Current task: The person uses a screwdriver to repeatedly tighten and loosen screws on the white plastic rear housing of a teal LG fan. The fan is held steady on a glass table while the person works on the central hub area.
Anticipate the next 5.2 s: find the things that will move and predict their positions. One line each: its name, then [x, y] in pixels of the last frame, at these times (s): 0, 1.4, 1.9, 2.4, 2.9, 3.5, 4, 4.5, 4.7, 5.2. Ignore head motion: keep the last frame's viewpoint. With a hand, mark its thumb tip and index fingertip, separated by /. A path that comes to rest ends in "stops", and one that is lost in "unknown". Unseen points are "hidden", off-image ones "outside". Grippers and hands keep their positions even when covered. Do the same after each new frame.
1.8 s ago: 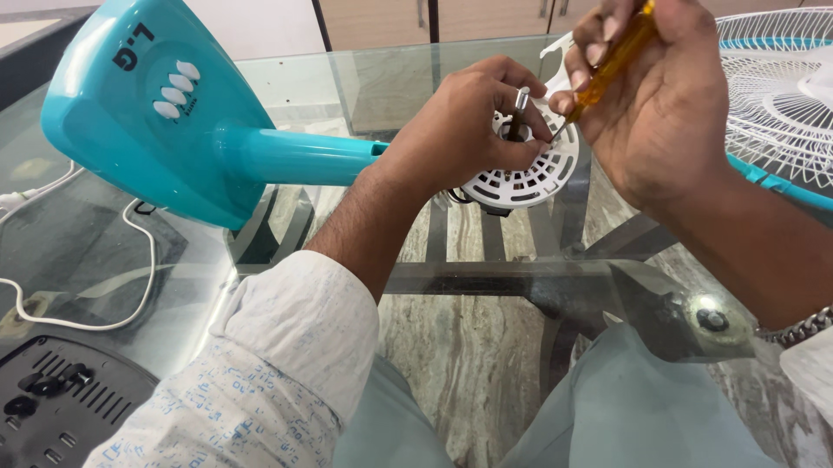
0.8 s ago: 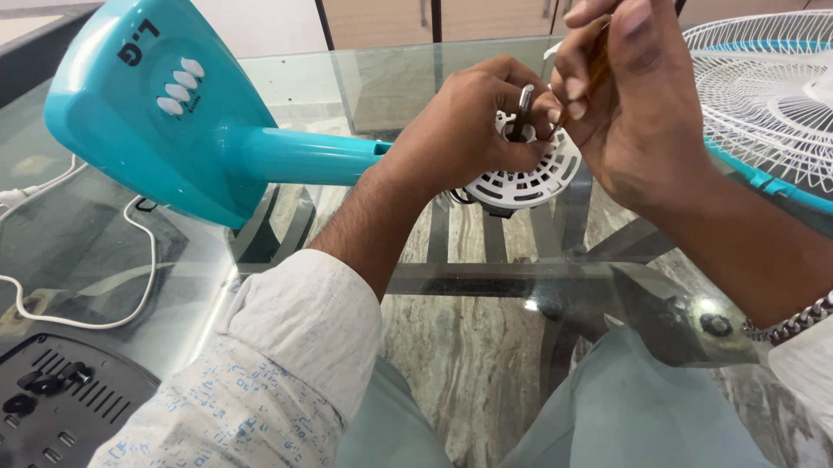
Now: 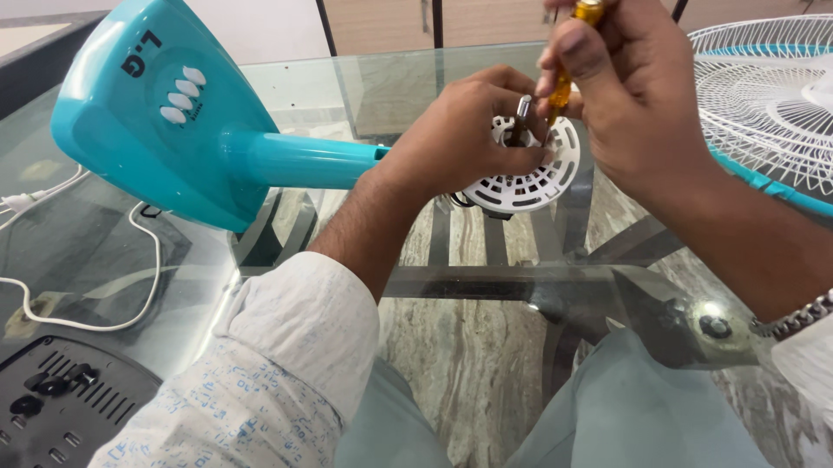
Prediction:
yellow-handled screwdriver: [566, 75] [570, 70] [555, 74] [563, 66] [660, 47] [612, 183] [614, 178] [613, 175] [612, 171] [611, 160]
left hand: [546, 164]/[542, 134] [545, 159]/[546, 141] [553, 159]/[539, 131] [545, 163]/[539, 140] [546, 154]/[540, 142] [549, 147]/[536, 136] [543, 153]/[548, 137] [546, 160]/[566, 90] [544, 155]/[566, 81] [548, 147]/[571, 58]
right hand: [581, 35]/[561, 36] [579, 28]/[584, 37] [564, 60]/[555, 25] [549, 42]/[561, 15] outside/[672, 10] [576, 141]/[558, 151] [576, 151]/[557, 148] [579, 155]/[560, 159] [577, 156]/[559, 158] [576, 163]/[565, 123]

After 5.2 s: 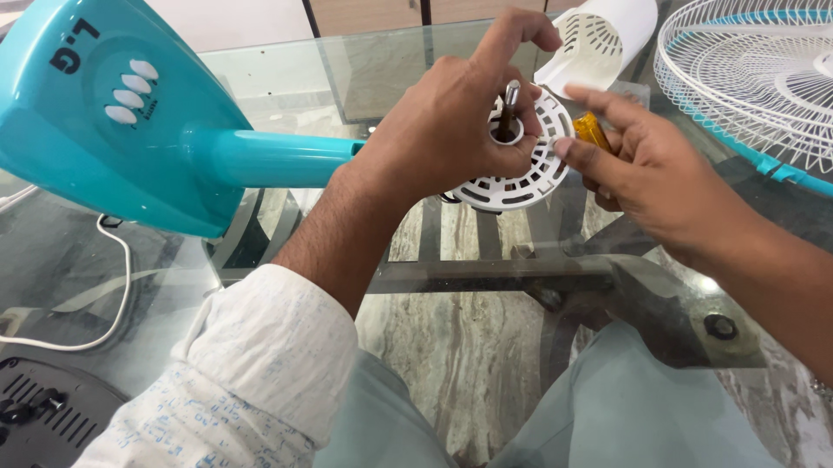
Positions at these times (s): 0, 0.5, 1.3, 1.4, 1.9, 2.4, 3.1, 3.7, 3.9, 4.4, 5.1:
yellow-handled screwdriver: [596, 146] [578, 168] [581, 187] [579, 187] [584, 178] [589, 181] [582, 178] [581, 178] [581, 177] [579, 181] [613, 45]
left hand: [529, 134]/[548, 37] [526, 145]/[557, 25] [531, 146]/[559, 44] [533, 147]/[560, 42] [530, 137]/[556, 28] [533, 148]/[570, 42] [528, 150]/[547, 53] [529, 149]/[525, 55] [529, 145]/[524, 64] [529, 137]/[533, 54] [529, 143]/[519, 39]
right hand: [560, 150]/[547, 108] [515, 223]/[557, 94] [500, 225]/[560, 105] [500, 222]/[563, 98] [502, 209]/[548, 95] [503, 205]/[551, 98] [500, 209]/[543, 101] [500, 208]/[540, 104] [499, 208]/[541, 102] [547, 212]/[564, 91] outside/[677, 24]

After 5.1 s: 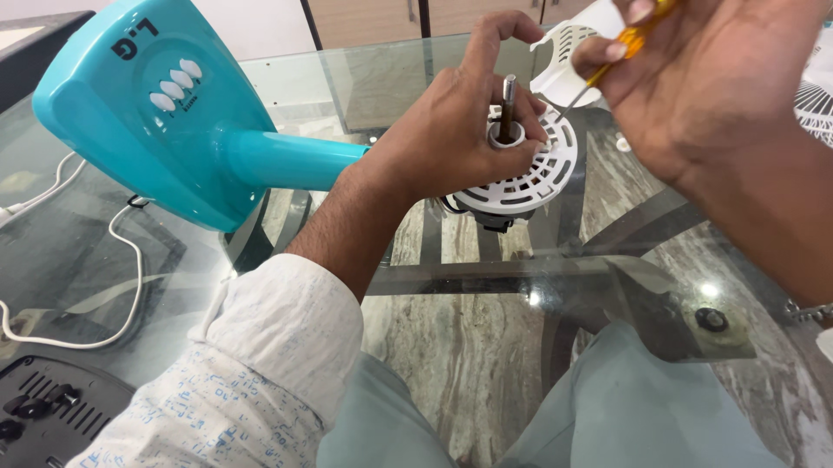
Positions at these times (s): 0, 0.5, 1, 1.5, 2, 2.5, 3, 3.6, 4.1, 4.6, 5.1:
yellow-handled screwdriver: [622, 49] [602, 62] [590, 63] [578, 60] [548, 66] [559, 61] [559, 60] [544, 66] [526, 65] [551, 58] [568, 51]
left hand: [540, 143]/[532, 42] [538, 137]/[530, 40] [539, 137]/[537, 31] [535, 140]/[532, 39] [532, 146]/[527, 37] [532, 147]/[517, 32] [535, 147]/[525, 24] [540, 143]/[524, 28] [544, 143]/[524, 16] [542, 144]/[528, 44] [541, 157]/[536, 72]
right hand: outside/[685, 29] outside/[655, 39] outside/[650, 45] outside/[619, 39] [580, 8]/[558, 36] outside/[581, 28] [594, 0]/outside outside/[533, 10] [533, 17]/[525, 25] outside outside

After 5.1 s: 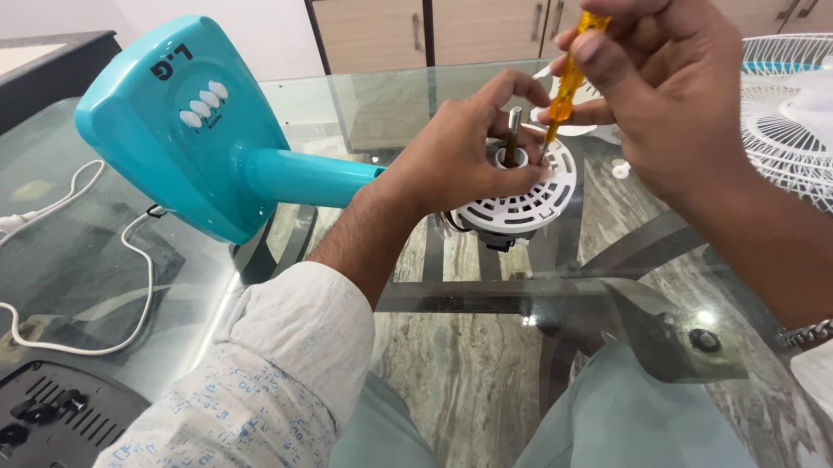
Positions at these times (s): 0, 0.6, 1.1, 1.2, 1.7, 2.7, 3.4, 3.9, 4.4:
yellow-handled screwdriver: [568, 88] [561, 87] [570, 83] [569, 84] [551, 86] [541, 90] [542, 93] [548, 94] [557, 96]
left hand: [542, 181]/[538, 105] [540, 181]/[540, 148] [543, 171]/[532, 160] [544, 163]/[533, 157] [540, 161]/[536, 163] [546, 154]/[544, 136] [546, 164]/[550, 145] [541, 168]/[549, 150] [532, 168]/[547, 155]
right hand: [594, 39]/[589, 21] [567, 46]/[566, 15] [594, 36]/[585, 23] [580, 41]/[587, 28] [569, 37]/[549, 16] [538, 69]/[530, 16] [549, 36]/[544, 25] [567, 61]/[549, 26] [544, 81]/[546, 35]

